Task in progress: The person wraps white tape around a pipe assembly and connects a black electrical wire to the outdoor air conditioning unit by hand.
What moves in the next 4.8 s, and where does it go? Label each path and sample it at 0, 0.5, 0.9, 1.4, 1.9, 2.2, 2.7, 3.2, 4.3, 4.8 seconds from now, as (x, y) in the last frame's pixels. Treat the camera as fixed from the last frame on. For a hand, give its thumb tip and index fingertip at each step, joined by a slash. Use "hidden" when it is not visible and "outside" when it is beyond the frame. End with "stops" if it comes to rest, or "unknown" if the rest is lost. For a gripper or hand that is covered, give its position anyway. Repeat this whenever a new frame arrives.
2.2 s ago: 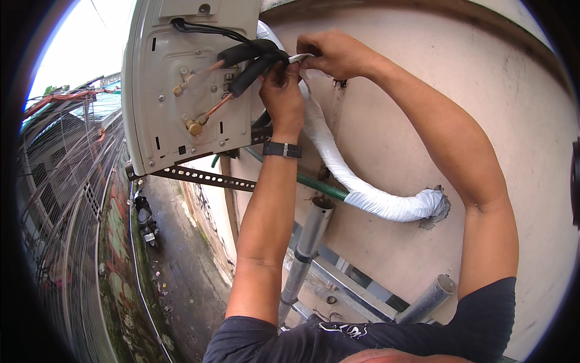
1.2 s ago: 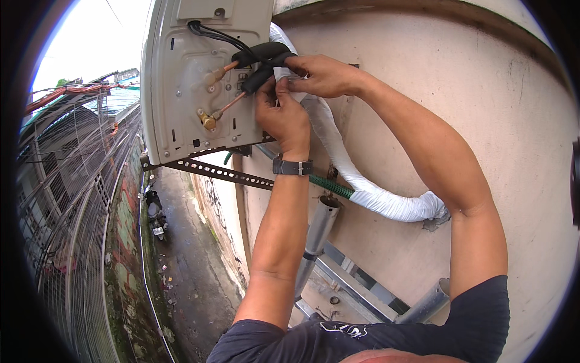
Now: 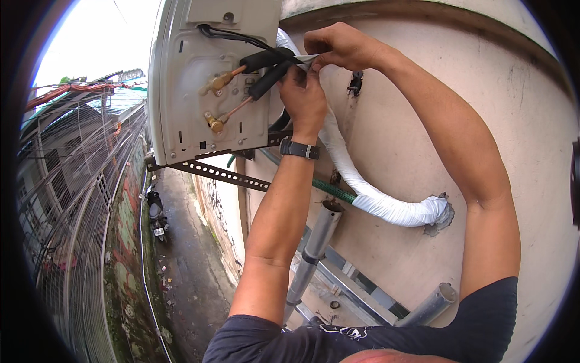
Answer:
white wrapping tape: (306, 61) (302, 59) (305, 49) (304, 56) (276, 80) (282, 67) (286, 59) (283, 45) (285, 71) (266, 66)
left hand: (316, 66)/(315, 69) (313, 66)/(303, 65) (314, 67)/(300, 65) (309, 64)/(312, 63) (265, 69)/(262, 70) (268, 56)/(262, 54) (279, 41)/(273, 30) (281, 45)/(277, 39) (272, 51)/(262, 54) (257, 56)/(239, 55)
right hand: (309, 60)/(311, 50) (304, 51)/(305, 47) (311, 46)/(308, 42) (306, 51)/(300, 47) (280, 76)/(279, 63) (288, 64)/(279, 54) (290, 48)/(280, 45) (289, 35)/(287, 34) (293, 50)/(279, 42) (264, 71)/(265, 63)

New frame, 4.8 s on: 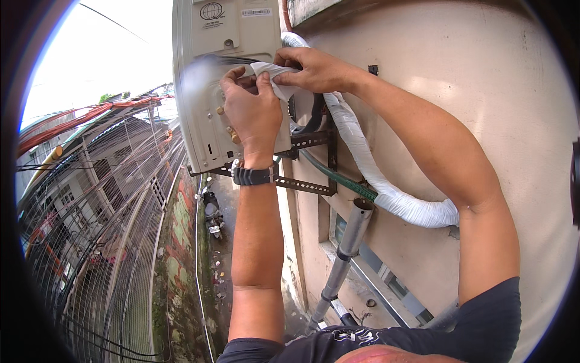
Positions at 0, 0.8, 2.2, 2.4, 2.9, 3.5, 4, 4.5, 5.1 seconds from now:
white wrapping tape: (275, 77) (275, 50) (266, 42) (268, 35) (256, 56) (258, 46) (254, 61) (250, 54) (248, 50)
black electrical wire: (236, 61) (226, 58) (245, 52) (249, 47) (232, 58) (229, 57) (227, 57) (255, 47) (245, 49)
left hand: (263, 72)/(249, 72) (256, 48)/(256, 47) (243, 41)/(249, 32) (243, 40)/(246, 28) (221, 58)/(231, 45) (234, 53)/(235, 41) (235, 70)/(233, 65) (233, 65)/(236, 54) (239, 52)/(237, 36)
right hand: (275, 83)/(278, 73) (273, 48)/(272, 40) (255, 58)/(263, 37) (258, 52)/(267, 38) (259, 59)/(246, 47) (251, 44)/(250, 38) (262, 78)/(248, 48) (255, 62)/(251, 50) (250, 49)/(251, 34)

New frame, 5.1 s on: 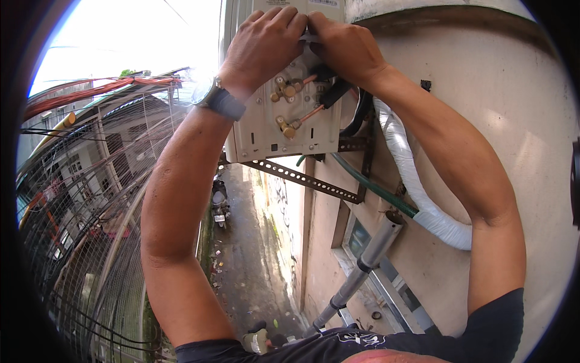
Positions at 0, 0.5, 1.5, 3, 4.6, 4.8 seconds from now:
white wrapping tape: (309, 39) (313, 38) (318, 36) (294, 46) (302, 36) (289, 32)
black electrical wire: (305, 36) (296, 36) hidden (277, 39) (282, 37) hidden
left hand: (298, 39)/(300, 21) (304, 39)/(300, 18) (302, 31)/(315, 20) (289, 47)/(273, 29) (288, 24)/(282, 19) (276, 32)/(272, 26)
right hand: (311, 38)/(315, 22) (313, 26)/(314, 25) (309, 44)/(307, 23) (299, 52)/(296, 43) (289, 16)/(297, 20) (286, 36)/(293, 25)

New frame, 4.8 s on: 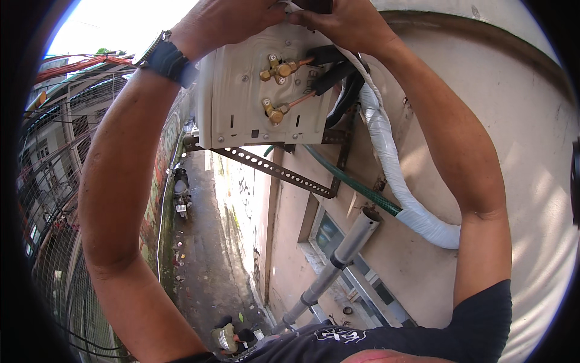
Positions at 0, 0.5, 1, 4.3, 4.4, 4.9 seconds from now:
white wrapping tape: (294, 9) (279, 7) (278, 17) hidden (285, 16) (303, 32)
left hand: (280, 7)/outside (274, 13)/(274, 5) (267, 30)/(271, 20) (257, 11)/(262, 1) (271, 20)/(276, 10) (269, 20)/(279, 12)
right hand: (289, 12)/(298, 3) (288, 12)/(291, 7) (286, 15)/(288, 10) (320, 329)/(325, 323) (308, 326)/(308, 317) (302, 160)/(303, 130)

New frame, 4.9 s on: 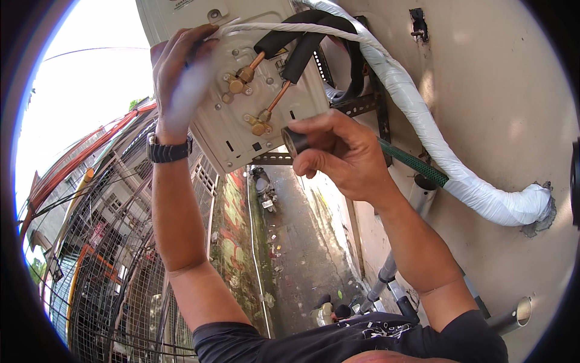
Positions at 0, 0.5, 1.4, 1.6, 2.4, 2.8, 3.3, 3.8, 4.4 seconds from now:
white wrapping tape: (249, 27) (234, 29) (229, 32) (226, 32) (229, 31) (227, 31) (229, 30) (222, 33) (223, 33)
black electrical tape roll: (295, 142) (231, 43) (236, 43) (235, 45) (229, 44) (228, 44) (229, 43) (231, 46) (226, 47)
left hand: (209, 41)/(212, 28) (224, 53)/(217, 27) (223, 48)/(220, 37) (224, 50)/(219, 40) (218, 48)/(220, 39) stops
right hand: (298, 163)/(289, 131) (245, 59)/(237, 26) (247, 54)/(242, 26) (242, 56)/(235, 31) (239, 54)/(232, 41) (237, 55)/(231, 39) (237, 51)/(231, 41) (237, 49)/(222, 38) (233, 54)/(225, 44)

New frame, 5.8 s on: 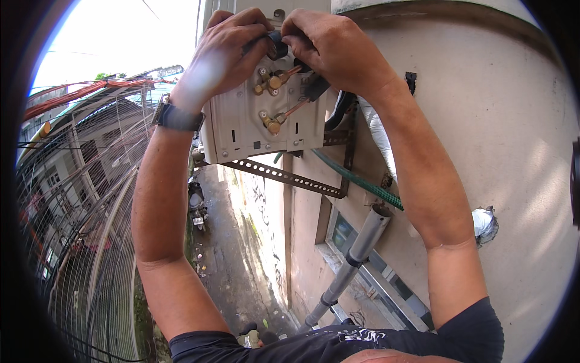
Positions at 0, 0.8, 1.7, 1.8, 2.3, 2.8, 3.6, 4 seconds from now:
white wrapping tape: hidden hidden (267, 32) (268, 32) (274, 32) (280, 31) (275, 32) (266, 34)
black electrical tape roll: (276, 45) (275, 44) (279, 47) (273, 43) (285, 48) (286, 45) (283, 43) (274, 14)
left hand: (261, 39)/(265, 35) (263, 37)/(267, 30) (253, 38)/(267, 11) (252, 38)/(266, 14) (269, 32)/(275, 15) (269, 40)/(273, 18) (269, 38)/(265, 18) (264, 41)/(254, 14)
right hand: (288, 38)/(291, 28) (284, 41)/(284, 31) (280, 39)/(282, 31) (273, 36)/(275, 27) (280, 47)/(281, 27) (294, 38)/(298, 17) (291, 50)/(289, 12) (277, 25)/outside

